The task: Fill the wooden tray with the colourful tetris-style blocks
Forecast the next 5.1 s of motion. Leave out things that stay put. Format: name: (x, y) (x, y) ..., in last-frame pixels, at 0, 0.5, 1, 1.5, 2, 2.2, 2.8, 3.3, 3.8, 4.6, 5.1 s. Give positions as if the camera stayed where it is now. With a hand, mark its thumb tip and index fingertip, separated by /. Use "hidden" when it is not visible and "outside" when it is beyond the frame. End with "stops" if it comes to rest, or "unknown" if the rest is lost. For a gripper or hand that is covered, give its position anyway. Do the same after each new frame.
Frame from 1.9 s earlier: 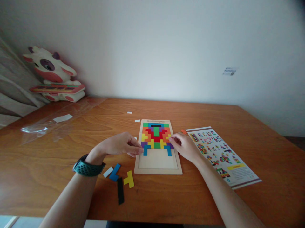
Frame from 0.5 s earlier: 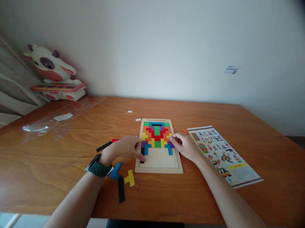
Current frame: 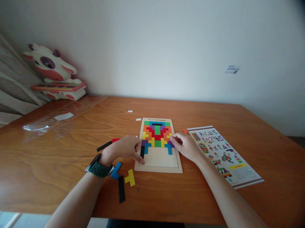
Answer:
black bar block: (122, 189) (122, 189) (122, 189) (122, 189) (132, 186) (135, 187) (140, 193) (141, 190) (150, 157) (173, 148) (173, 154)
left hand: (143, 164)/(134, 150) (149, 153)/(137, 148) (142, 131)/(131, 136) (142, 131)/(136, 136) stops
right hand: (170, 138)/(171, 141) (170, 138)/(171, 141) (170, 137)/(170, 140) (125, 224)/(117, 206) (134, 205)/(133, 203) (139, 192)/(132, 193) (144, 196)/(138, 186) (144, 194)/(139, 181) (154, 160)/(148, 151) (173, 154)/(173, 153) (170, 161)/(175, 154)

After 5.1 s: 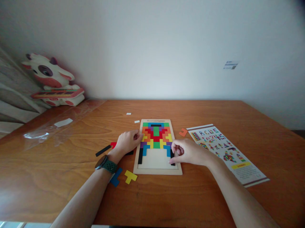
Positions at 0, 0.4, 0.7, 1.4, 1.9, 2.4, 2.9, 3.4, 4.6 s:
left hand: (142, 135)/(136, 140) (142, 135)/(136, 140) (142, 135)/(136, 140) (142, 135)/(136, 140) (141, 130)/(133, 138) (122, 129)/(117, 132) (126, 144)/(122, 140) (128, 150)/(125, 146) (123, 132)/(121, 134)
right hand: (169, 164)/(174, 155) (171, 168)/(175, 152) (172, 165)/(175, 151) (168, 154)/(174, 150) (171, 141)/(171, 142) (189, 128)/(188, 127) (182, 133)/(184, 130) stops

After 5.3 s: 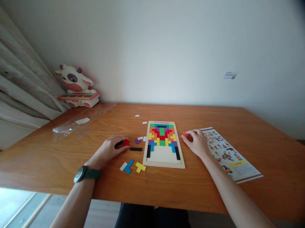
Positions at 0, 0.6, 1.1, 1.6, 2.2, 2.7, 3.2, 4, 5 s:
red block: (126, 143) (131, 139) (132, 143) (131, 141) (142, 143) (153, 144) (152, 157) (150, 157) (148, 158)
left hand: (129, 146)/(129, 140) (131, 145)/(131, 138) (129, 143)/(132, 138) (134, 143)/(133, 140) (144, 141)/(145, 139) (151, 148)/(154, 149) (149, 147)/(148, 146) (147, 151)/(146, 153) (146, 152)/(146, 152)
right hand: (183, 135)/(186, 134) (184, 135)/(186, 133) (184, 135)/(186, 133) (184, 135)/(187, 133) (175, 135)/(174, 134) (154, 142)/(153, 144) (153, 154)/(153, 154) (153, 158)/(149, 157) (151, 158)/(148, 158)

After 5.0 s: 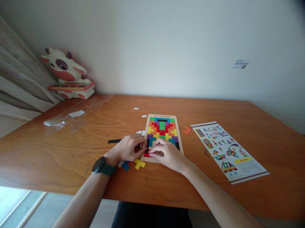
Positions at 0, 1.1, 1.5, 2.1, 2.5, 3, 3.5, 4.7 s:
black bar block: (115, 141) hidden hidden hidden (121, 134) (128, 131) stops
orange U-shaped block: (187, 130) (187, 130) (187, 130) (187, 130) (187, 130) (189, 130) (189, 129) (174, 129)
left hand: (145, 148)/(145, 148) (127, 142)/(132, 139) (121, 138)/(122, 137) (127, 135)/(129, 134) (120, 134)/(121, 132) (129, 132)/(129, 131) stops
right hand: (150, 155)/(148, 154) (160, 142)/(157, 141) (169, 133)/(167, 133) (172, 130)/(171, 130) (191, 126)/(189, 122) (183, 130)/(186, 127) (182, 131)/(185, 128) (171, 131)/(171, 126)

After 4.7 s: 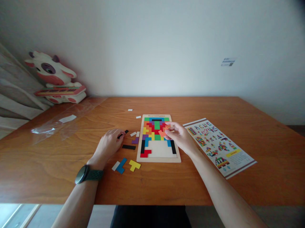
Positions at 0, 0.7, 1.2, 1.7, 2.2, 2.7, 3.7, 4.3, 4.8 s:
orange U-shaped block: (165, 129) (167, 133) (170, 131) (167, 132) (160, 132) (152, 143) stops
right hand: (164, 131)/(164, 126) (168, 132)/(169, 130) (167, 135)/(166, 127) (167, 130)/(170, 131) (163, 135)/(159, 131) (157, 145)/(150, 145) (156, 145)/(151, 143) (155, 147)/(153, 144) (154, 144)/(152, 143)

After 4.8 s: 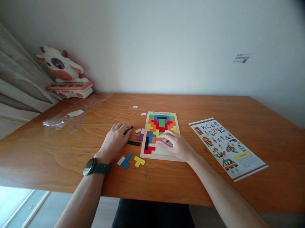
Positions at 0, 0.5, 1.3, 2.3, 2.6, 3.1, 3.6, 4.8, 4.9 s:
blue T-like block: (126, 161) (126, 161) (125, 162) (159, 131) (156, 136) (153, 137) (156, 145) (154, 142) (154, 143)
left hand: (131, 130)/(131, 129) (131, 131)/(131, 132) (131, 131)/(131, 132) (140, 136)/(142, 131) (150, 143)/(153, 135) (146, 141)/(149, 140) (150, 146)/(153, 142) (149, 147)/(153, 147) (149, 147)/(153, 147)
right hand: (159, 141)/(157, 140) (117, 174)/(123, 162) (120, 177)/(126, 170) (153, 134)/(152, 132) (153, 141)/(153, 139) (156, 137)/(153, 138) (158, 143)/(156, 140) (157, 146)/(155, 140) (157, 146)/(156, 140)

